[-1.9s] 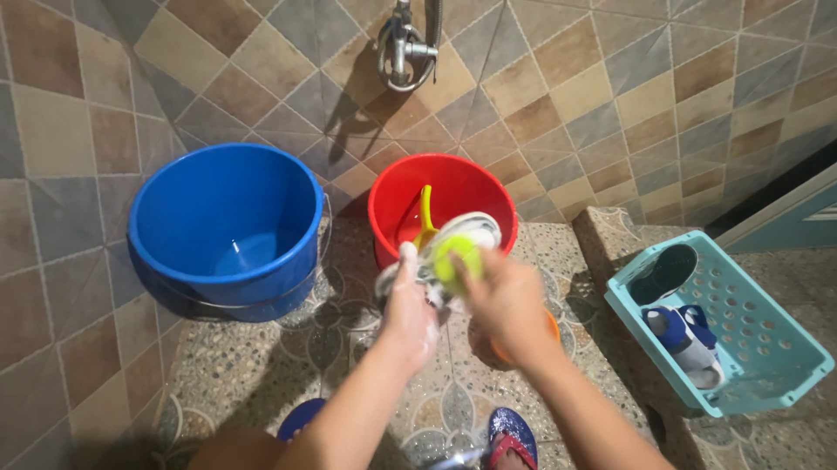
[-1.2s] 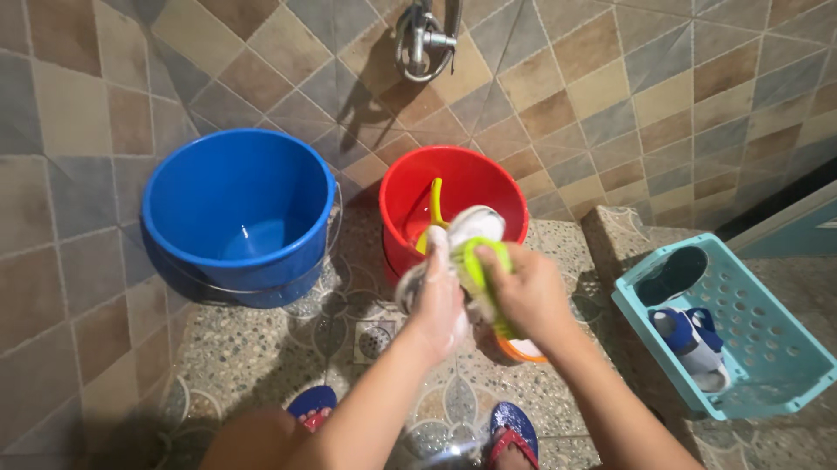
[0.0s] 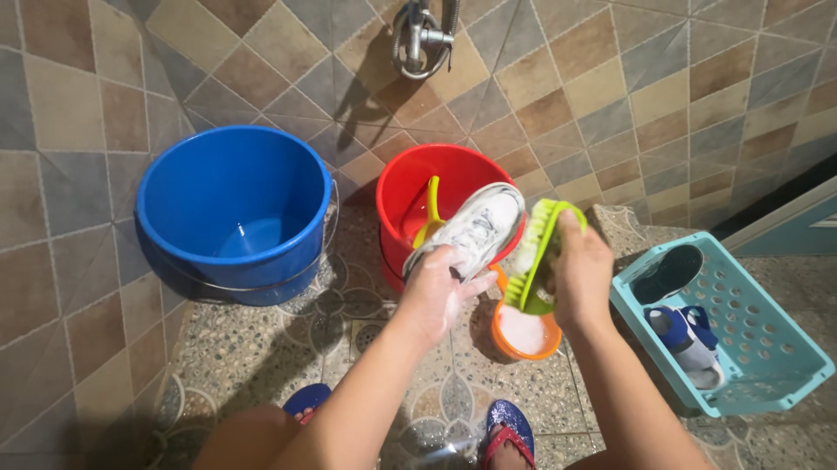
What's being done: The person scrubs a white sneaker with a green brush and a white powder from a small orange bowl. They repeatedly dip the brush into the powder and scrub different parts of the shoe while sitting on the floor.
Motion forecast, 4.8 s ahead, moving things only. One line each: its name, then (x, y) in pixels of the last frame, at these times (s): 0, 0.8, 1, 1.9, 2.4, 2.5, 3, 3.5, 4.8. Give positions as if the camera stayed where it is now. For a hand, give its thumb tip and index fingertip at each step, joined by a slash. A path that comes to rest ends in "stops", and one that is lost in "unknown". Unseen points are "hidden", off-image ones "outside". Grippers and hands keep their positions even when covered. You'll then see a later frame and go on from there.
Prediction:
white and dark sneaker: (471, 234) (483, 244) (488, 243) (488, 248) (469, 249) (444, 226) (427, 216) (434, 243) (489, 353)
green scrub brush: (538, 256) (550, 226) (556, 217) (550, 225) (506, 233) (463, 268) (466, 262) (545, 280) (504, 307)
left hand: (458, 245)/(479, 224) (461, 262)/(470, 253) (463, 261)/(465, 260) (466, 262)/(480, 245) (466, 242)/(483, 225) (436, 226)/(451, 211) (391, 215)/(418, 201) (458, 290)/(447, 290) (473, 396)/(472, 393)
right hand: (569, 215)/(551, 230) (514, 233)/(525, 218) (513, 236)/(532, 220) (522, 232)/(533, 220) (515, 223)/(512, 236) (466, 260)/(467, 264) (469, 266)/(467, 270) (550, 234)/(534, 242) (485, 283)/(507, 295)

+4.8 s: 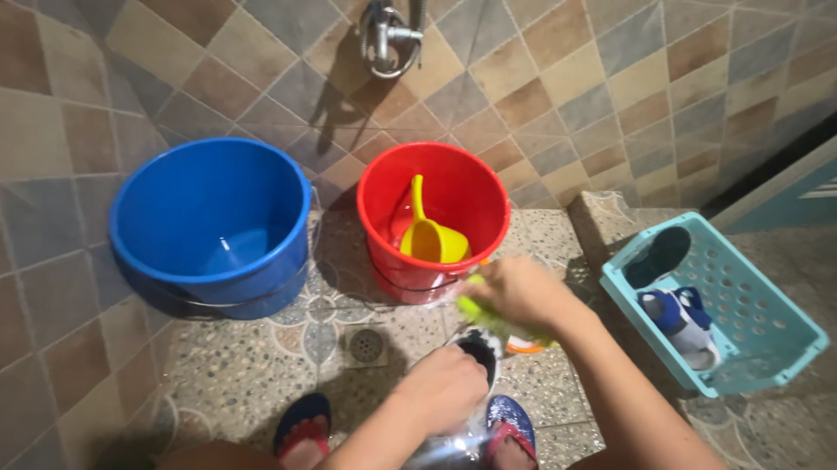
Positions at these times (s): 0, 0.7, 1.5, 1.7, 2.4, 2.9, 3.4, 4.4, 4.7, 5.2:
white and dark sneaker: (476, 358) (446, 302) (477, 260) (482, 258) (437, 256) (443, 262) (436, 281) (447, 255) (444, 252) (443, 244)
green scrub brush: (487, 311) (478, 320) (525, 227) (533, 211) (479, 259) (486, 240) (465, 243) (513, 254) (522, 258) (482, 272)
left hand: (462, 402)/(461, 399) (444, 281)/(454, 298) (455, 271)/(459, 256) (447, 287)/(412, 260) (443, 261)/(429, 245) (463, 285)/(450, 257) (450, 299)/(417, 265) (442, 292)/(410, 258) (438, 290)/(405, 253) (442, 275)/(412, 253)
right hand: (465, 288)/(489, 298) (466, 272)/(472, 279) (496, 250)/(506, 227) (499, 239)/(513, 225) (451, 294)/(482, 233) (477, 274)/(496, 231) (459, 286)/(474, 243) (522, 210)/(519, 211) (528, 212)/(516, 218) (490, 226)/(483, 230)

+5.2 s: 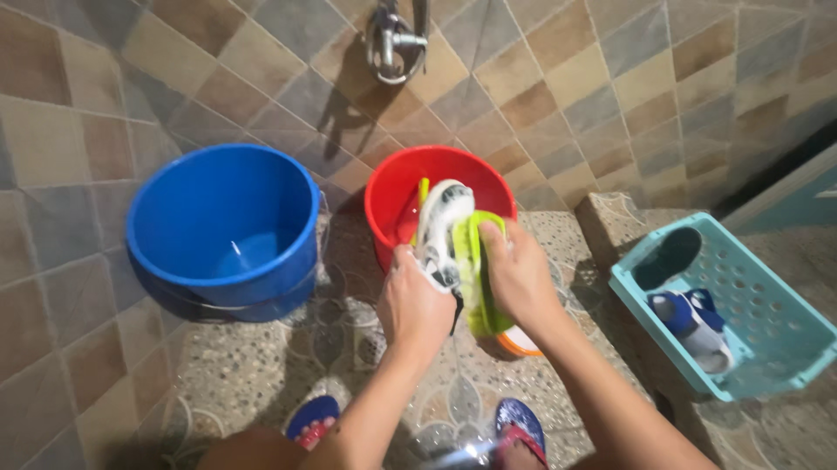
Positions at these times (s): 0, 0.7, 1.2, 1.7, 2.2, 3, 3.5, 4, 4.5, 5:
white and dark sneaker: (443, 244) (424, 248) (429, 241) (446, 265) (436, 262) (453, 264) (436, 244) (456, 255) (443, 247) (446, 250)
green scrub brush: (481, 272) (470, 320) (480, 305) (490, 254) (466, 297) (500, 269) (487, 266) (508, 256) (493, 300) (498, 278)
left hand: (443, 274)/(413, 254) (426, 267)/(396, 260) (433, 263)/(398, 247) (433, 276)/(423, 258) (426, 273)/(413, 266) (437, 283)/(421, 263) (445, 274)/(405, 253) (445, 279)/(427, 261) (442, 278)/(413, 262) (453, 280)/(415, 263)
right hand: (488, 226)/(482, 230) (466, 274)/(467, 286) (478, 262)/(476, 271) (482, 242)/(493, 239) (457, 286)/(458, 273) (484, 238)/(490, 233) (462, 275)/(489, 237) (485, 265)/(509, 228) (476, 278)/(480, 279) (497, 231)/(499, 232)

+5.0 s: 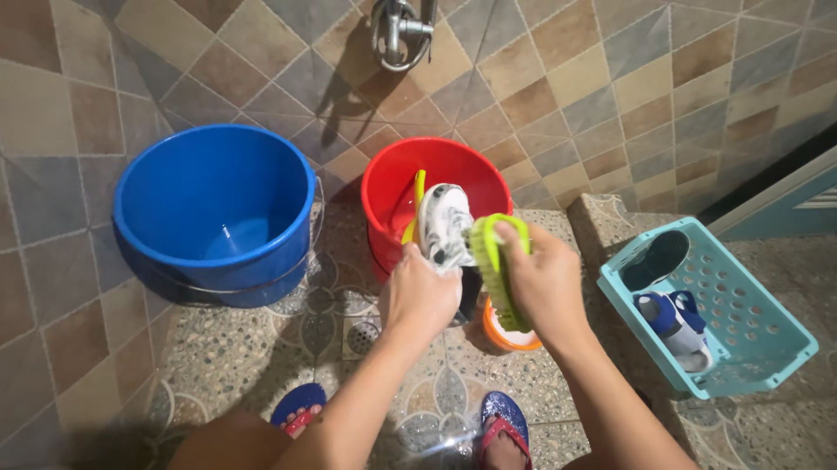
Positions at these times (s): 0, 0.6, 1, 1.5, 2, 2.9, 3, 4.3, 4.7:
white and dark sneaker: (447, 240) (457, 241) (450, 248) (441, 242) (436, 238) (451, 270) (459, 288) (459, 269) (466, 286)
green scrub brush: (501, 270) (519, 226) (506, 223) (499, 223) (486, 274) (476, 293) (490, 257) (473, 276) (498, 261)
left hand: (453, 270)/(415, 253) (471, 254)/(426, 239) (446, 244)/(436, 258) (439, 254)/(421, 261) (430, 259)/(420, 249) (445, 286)/(436, 281) (446, 292)/(440, 286) (450, 287)/(435, 271) (444, 307)/(443, 293)
right hand: (503, 223)/(503, 225) (482, 257)/(504, 231) (472, 258)/(499, 226) (466, 267)/(497, 228) (479, 252)/(493, 269) (464, 277)/(478, 283) (482, 251)/(492, 263) (466, 256)/(479, 261) (497, 231)/(499, 239)

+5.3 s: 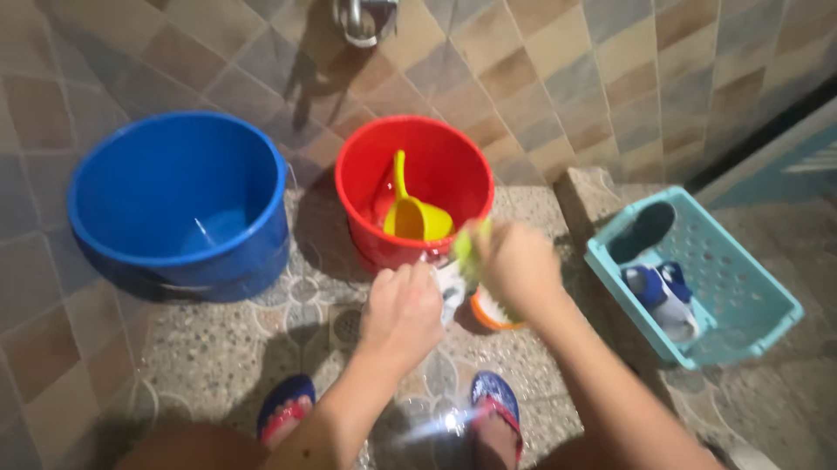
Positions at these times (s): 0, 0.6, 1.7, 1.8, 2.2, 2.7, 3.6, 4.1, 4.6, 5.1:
white and dark sneaker: (449, 286) (439, 292) (429, 286) (410, 249) (392, 262) (386, 261) (441, 265) (423, 257) (421, 260) (427, 268)
green scrub brush: (473, 258) (469, 281) (473, 239) (419, 296) (427, 262) (439, 298) (508, 214) (472, 231) (468, 225) (475, 222)
left hand: (428, 310)/(428, 302) (429, 302)/(430, 299) (419, 270)/(445, 267) (406, 259)/(433, 256) (380, 266)/(413, 261) (380, 266)/(401, 258) (450, 292)/(438, 273) (434, 242)/(436, 246) (396, 219)/(441, 226) (434, 242)/(457, 251)
right hand: (471, 231)/(491, 261) (460, 245)/(471, 265) (479, 199)/(470, 224) (422, 296)/(430, 289) (421, 248)/(442, 260) (442, 247)/(442, 254) (482, 252)/(493, 211) (454, 285)/(465, 244) (456, 271)/(464, 238) (463, 262)/(479, 224)

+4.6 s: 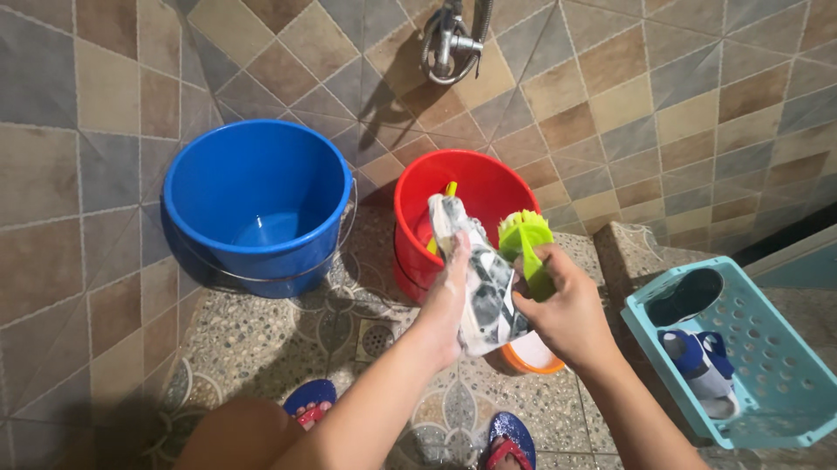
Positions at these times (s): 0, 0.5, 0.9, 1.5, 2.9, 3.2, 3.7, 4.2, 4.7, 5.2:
white and dark sneaker: (476, 277) (484, 285) (497, 301) (508, 302) (499, 312) (510, 328) (418, 293) (415, 302) (440, 258) (479, 301)
green scrub brush: (527, 251) (537, 249) (561, 244) (544, 244) (540, 257) (540, 256) (542, 354) (536, 356) (580, 313) (535, 334)
left hand: (461, 234)/(498, 248) (494, 261)/(513, 274) (488, 278)/(527, 308) (504, 298)/(518, 285) (489, 337)/(491, 284) (492, 295)/(518, 302) (403, 251)/(431, 258) (376, 255)/(404, 254) (438, 224)/(445, 224) (480, 253)/(485, 255)
right hand: (509, 293)/(520, 263) (520, 285)/(541, 251) (554, 266)/(571, 230) (538, 284)/(554, 258) (534, 306)/(533, 284) (527, 303)/(529, 286) (532, 341)/(532, 342) (522, 338)/(528, 342) (574, 286)/(586, 282) (522, 305)/(526, 304)

